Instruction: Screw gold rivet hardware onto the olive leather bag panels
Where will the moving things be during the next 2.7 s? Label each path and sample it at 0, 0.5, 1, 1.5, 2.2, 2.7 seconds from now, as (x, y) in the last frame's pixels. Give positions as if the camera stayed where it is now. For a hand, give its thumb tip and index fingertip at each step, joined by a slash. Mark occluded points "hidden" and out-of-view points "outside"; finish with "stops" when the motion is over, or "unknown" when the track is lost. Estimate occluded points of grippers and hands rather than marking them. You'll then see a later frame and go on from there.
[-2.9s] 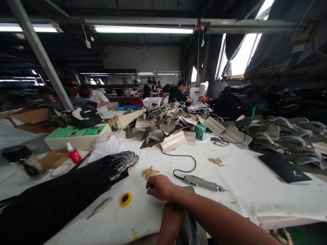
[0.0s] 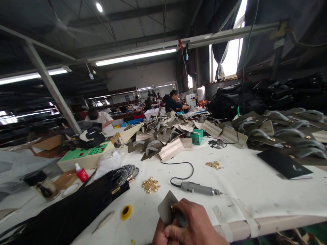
olive leather bag panel with wrapped handle: (171, 214) (178, 231) outside outside (184, 241) (182, 237)
right hand: (173, 231)/(175, 218) (174, 234)/(174, 228) (181, 230)/(176, 235) (175, 226)/(180, 235) (177, 216)/(180, 220) (179, 215)/(180, 215)

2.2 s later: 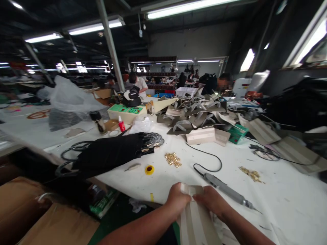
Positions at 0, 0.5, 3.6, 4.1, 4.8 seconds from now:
olive leather bag panel with wrapped handle: (197, 219) (194, 214) (195, 215) (197, 206) (195, 220)
left hand: (189, 201)/(190, 191) (187, 195)/(186, 179) (196, 196)/(193, 190) (194, 196)/(191, 190) (196, 206)/(195, 196)
right hand: (195, 197)/(197, 202) (196, 196)/(196, 196) (272, 202)/(275, 211) (289, 198)/(287, 198) unknown

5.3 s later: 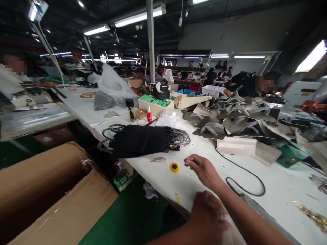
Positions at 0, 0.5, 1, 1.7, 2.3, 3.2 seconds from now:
olive leather bag panel with wrapped handle: (230, 233) (229, 234) (232, 243) outside (232, 241) outside
left hand: (232, 228)/(227, 215) (232, 229)/(227, 214) (227, 222)/(230, 216) (229, 216)/(228, 210) (231, 216)/(226, 208) (227, 215)/(227, 209)
right hand: (188, 162)/(188, 167) (190, 159)/(191, 165) (280, 198)/(275, 198) (314, 230)/(306, 228) outside outside

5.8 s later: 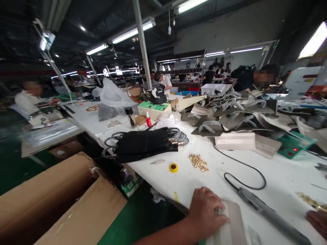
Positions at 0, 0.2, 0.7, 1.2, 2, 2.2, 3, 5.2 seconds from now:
olive leather bag panel with wrapped handle: (228, 228) (229, 227) (234, 214) outside outside outside outside outside
gray corded electric screwdriver: (271, 215) (271, 215) (271, 215) (271, 215) (271, 215) (271, 215) (272, 211) (245, 189)
left hand: (233, 226)/(226, 212) (233, 225)/(226, 212) (236, 231)/(232, 214) (233, 226)/(227, 214) (230, 216)/(227, 206) (230, 215)/(227, 205) (229, 217)/(227, 208) (230, 214)/(227, 208)

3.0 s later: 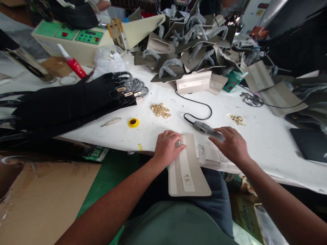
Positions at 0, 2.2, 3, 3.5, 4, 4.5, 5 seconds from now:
olive leather bag panel with wrapped handle: (186, 168) (187, 173) (191, 173) (242, 170) (196, 149) (188, 143) (190, 150)
gray corded electric screwdriver: (211, 132) (197, 123) (205, 129) (216, 133) (241, 142) stops
left hand: (184, 146)/(183, 141) (185, 144)/(182, 142) (184, 145)/(187, 134) (192, 165)/(209, 175) (203, 165)/(200, 156) (198, 161)/(195, 154) (192, 159)/(195, 157)
right hand: (209, 136)/(212, 131) (179, 130)/(185, 133) (206, 134)/(207, 126) (250, 178)/(255, 167) (221, 194)/(225, 163) (207, 166)/(207, 165) (203, 171)/(198, 168)

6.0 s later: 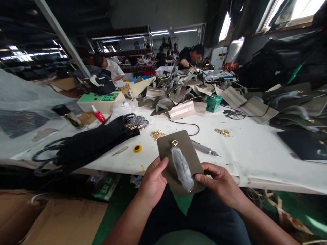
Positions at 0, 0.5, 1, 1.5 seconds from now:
olive leather bag panel with wrapped handle: (181, 164) (185, 161) (187, 167) (188, 176)
gold rivet fitting: (175, 143) (187, 149) (187, 157) (189, 160)
left hand: (166, 157)/(171, 147) (181, 165)/(182, 156) (178, 161)/(178, 157) (180, 163)/(180, 161)
right hand: (197, 176)/(194, 177) (189, 153)/(188, 152) (188, 160)/(184, 159) (189, 161)/(188, 170)

